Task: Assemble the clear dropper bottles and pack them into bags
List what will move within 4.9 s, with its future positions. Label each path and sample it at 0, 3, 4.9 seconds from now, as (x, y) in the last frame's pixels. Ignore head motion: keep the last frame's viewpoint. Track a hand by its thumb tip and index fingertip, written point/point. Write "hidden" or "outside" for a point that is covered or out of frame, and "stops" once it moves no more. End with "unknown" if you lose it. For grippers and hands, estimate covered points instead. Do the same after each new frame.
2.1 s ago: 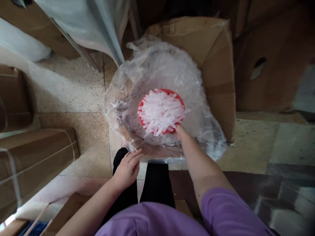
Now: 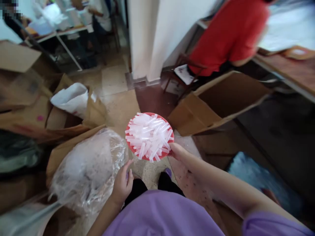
heap of clear dropper bottle tubes: (149, 135) hidden outside
left hand: (130, 170)/(132, 161) outside outside

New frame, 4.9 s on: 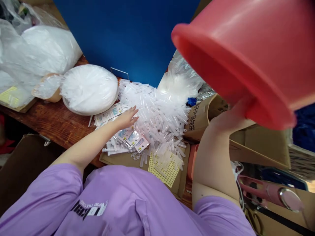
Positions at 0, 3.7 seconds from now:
red plastic basin: (246, 62) outside
left hand: (137, 119)/(138, 112) outside
right hand: (242, 94)/(258, 81) outside

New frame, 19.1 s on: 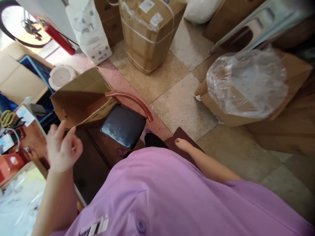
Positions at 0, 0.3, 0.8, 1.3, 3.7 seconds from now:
single clear dropper bottle tube: (152, 107) (152, 107) (152, 107) (154, 107) (127, 157)
left hand: (77, 141)/(74, 127) (140, 102)/(143, 96) (154, 104)/(150, 102) (159, 99)/(156, 100) (113, 178)/(116, 171)
right hand: (171, 145)/(173, 144) (190, 147)/(192, 147) (179, 138)/(180, 139) (177, 113)/(178, 113) (126, 179)/(119, 175)

